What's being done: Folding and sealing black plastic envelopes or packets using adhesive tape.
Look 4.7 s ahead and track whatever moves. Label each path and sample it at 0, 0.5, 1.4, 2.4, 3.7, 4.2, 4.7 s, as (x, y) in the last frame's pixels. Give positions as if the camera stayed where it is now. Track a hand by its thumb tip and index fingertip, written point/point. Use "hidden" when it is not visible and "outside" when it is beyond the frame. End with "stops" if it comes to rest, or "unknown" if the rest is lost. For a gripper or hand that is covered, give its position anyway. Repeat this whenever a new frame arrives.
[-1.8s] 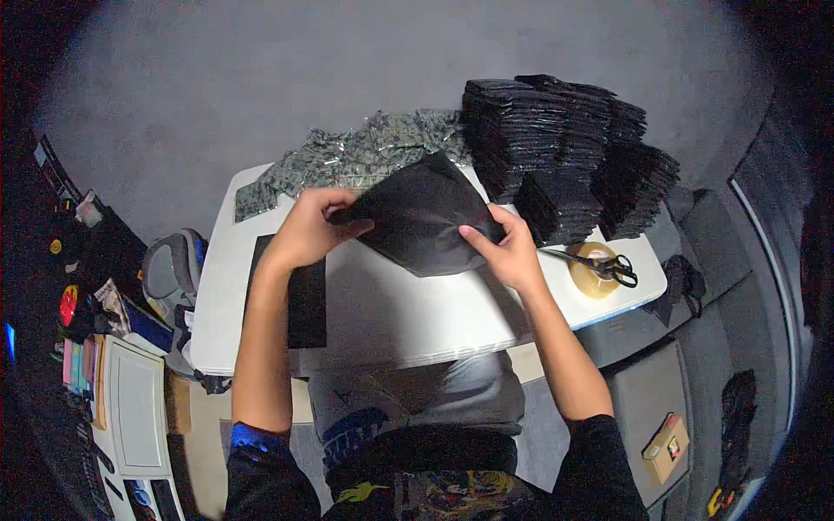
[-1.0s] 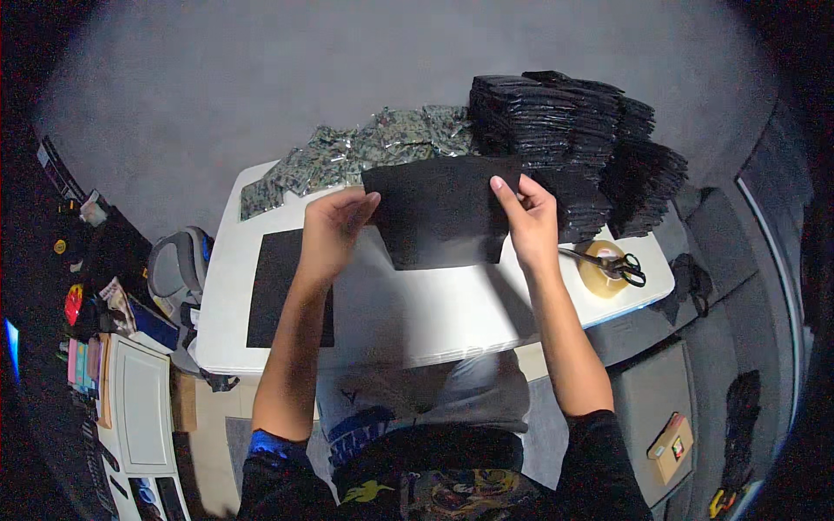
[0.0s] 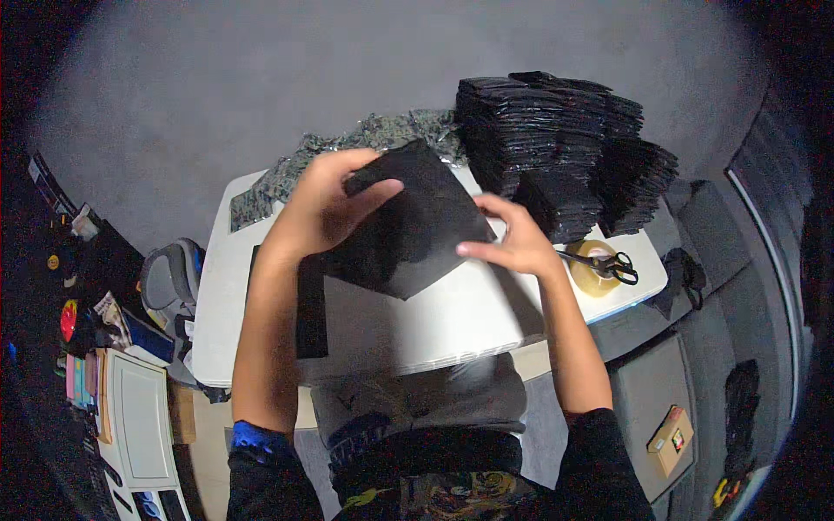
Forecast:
black plastic envelope: (401, 221) (395, 208) (400, 213) (418, 238) (403, 213) (403, 282) (406, 285)
left hand: (401, 183)/(390, 183) (388, 170)/(382, 168) (370, 157)/(364, 149) (383, 210)/(372, 193) (388, 170)/(382, 167) (332, 292)/(335, 281) (429, 290)/(428, 254)
right hand: (461, 248)/(461, 209) (452, 263)/(448, 246) (475, 231)/(474, 240) (452, 211)/(453, 209) (476, 247)/(480, 245) (480, 309)/(477, 295) (457, 283)/(461, 257)

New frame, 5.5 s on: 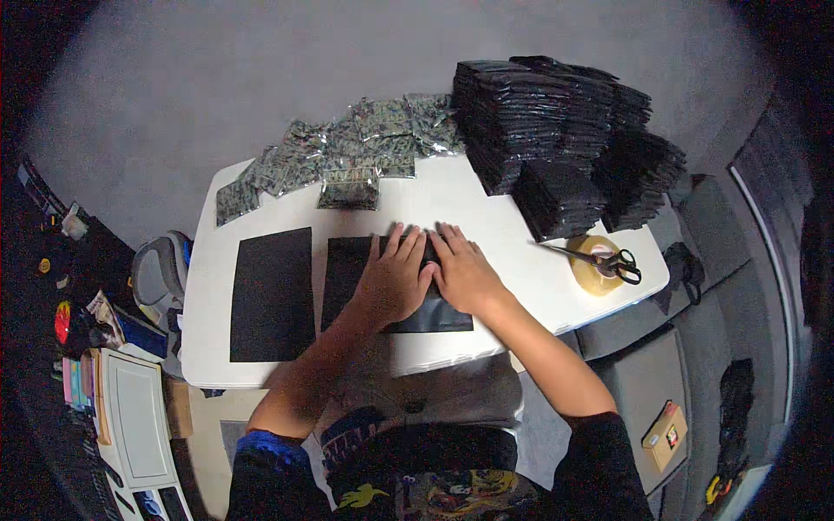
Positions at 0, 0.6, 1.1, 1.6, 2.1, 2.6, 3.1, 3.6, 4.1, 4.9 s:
black plastic envelope: (397, 284) (398, 284) (398, 284) (397, 283) (394, 268) stops
left hand: (431, 272)/(422, 237) (428, 277)/(417, 241) (391, 270)/(373, 237) (420, 303)/(411, 253) (418, 287)/(413, 245) (407, 302)/(401, 267) (437, 257)/(418, 220) (424, 255)/(402, 220) (406, 256)/(384, 219) unknown
right hand: (432, 268)/(435, 234) (433, 274)/(439, 241) (430, 274)/(439, 238) (433, 298)/(439, 254) (433, 279)/(435, 240) (446, 295)/(444, 259) (423, 256)/(426, 218) (421, 258)/(427, 219) (419, 260)/(429, 220) (424, 270)/(429, 227)

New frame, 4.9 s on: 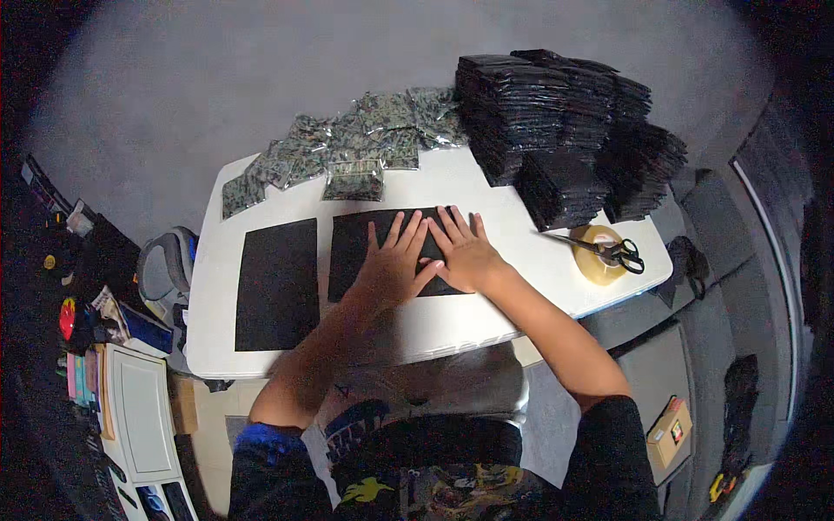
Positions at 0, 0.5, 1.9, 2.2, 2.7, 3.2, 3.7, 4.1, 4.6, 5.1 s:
right hand: (429, 260)/(434, 218) (431, 267)/(432, 228) (436, 269)/(429, 235) (470, 294)/(453, 256) (484, 295)/(477, 287) (478, 289)/(479, 283) (478, 290)/(478, 276) (471, 282)/(473, 276) (466, 255)/(475, 255) (463, 243)/(465, 252)

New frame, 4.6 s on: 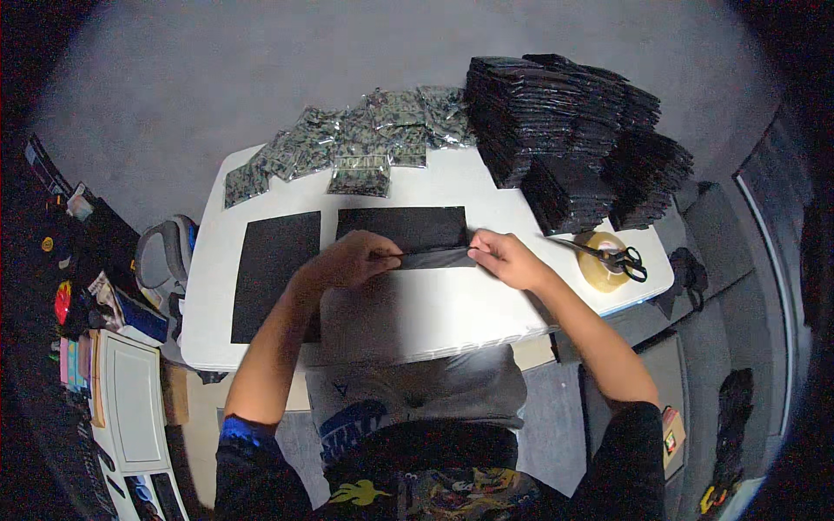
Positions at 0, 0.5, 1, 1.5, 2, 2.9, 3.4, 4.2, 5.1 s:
left hand: (391, 259)/(394, 251) (362, 243)/(361, 241) (359, 236)/(350, 238) (363, 231)/(346, 233) (356, 233)/(340, 241) (434, 283)/(426, 251) (434, 285)/(424, 253) (403, 289)/(390, 256) (417, 361)/(414, 339)
right hand: (469, 255)/(479, 256) (466, 244)/(468, 253) (468, 237)/(470, 242) (464, 230)/(470, 233) (462, 236)/(470, 236) (459, 234)/(467, 237) (450, 293)/(450, 256) (453, 289)/(453, 259) (444, 281)/(454, 257)

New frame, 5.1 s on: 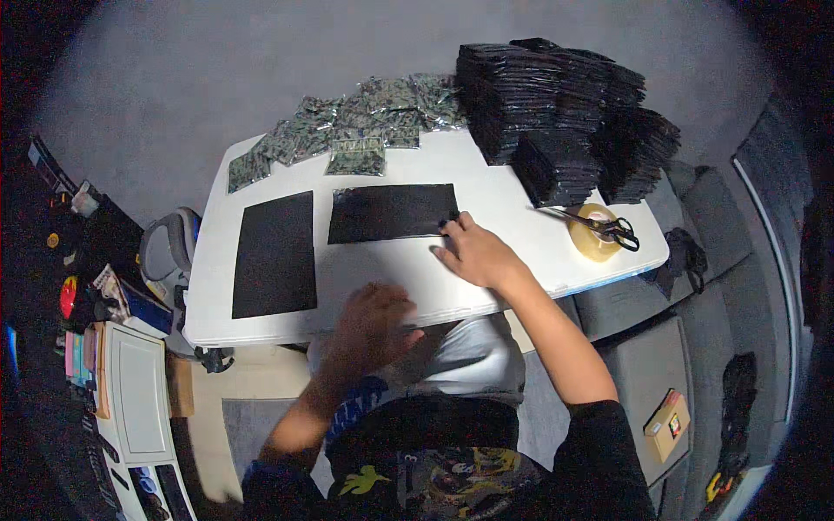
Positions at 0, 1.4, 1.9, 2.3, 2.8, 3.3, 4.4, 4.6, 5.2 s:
left hand: (412, 328)/(408, 306) (410, 216)/(421, 209) (423, 228)/(436, 211) (429, 229)/(437, 214) (422, 217)/(432, 217) (419, 219)/(432, 217) (423, 222)/(432, 215) (427, 213)/(436, 219) (432, 214)/(424, 209)

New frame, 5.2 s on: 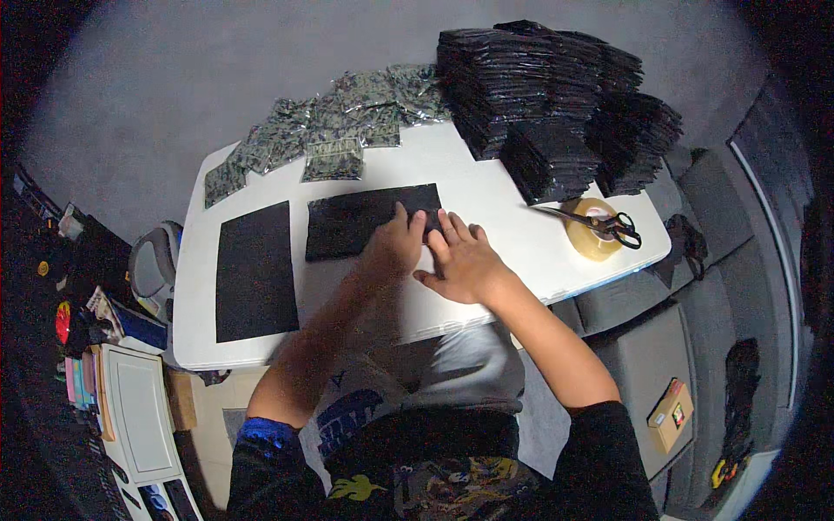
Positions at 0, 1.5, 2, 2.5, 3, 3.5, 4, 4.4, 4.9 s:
small piece of clear tape: hidden hidden hidden hidden hidden (403, 268) (418, 224) (416, 211) (410, 211)
left hand: (419, 218)/(411, 212) (425, 238)/(414, 209) (394, 245)/(391, 226) (391, 344)/(386, 322) (379, 339)/(372, 335) (386, 266)/(393, 264) (403, 220)/(393, 202) (406, 207)/(394, 204) (400, 207)/(391, 208)
right hand: (421, 274)/(438, 239) (423, 281)/(438, 232) (430, 278)/(438, 235) (436, 294)/(432, 263) (436, 305)/(433, 281) (415, 264)/(416, 258) (425, 219)/(429, 222) (428, 211)/(435, 213) (435, 237)/(433, 217)

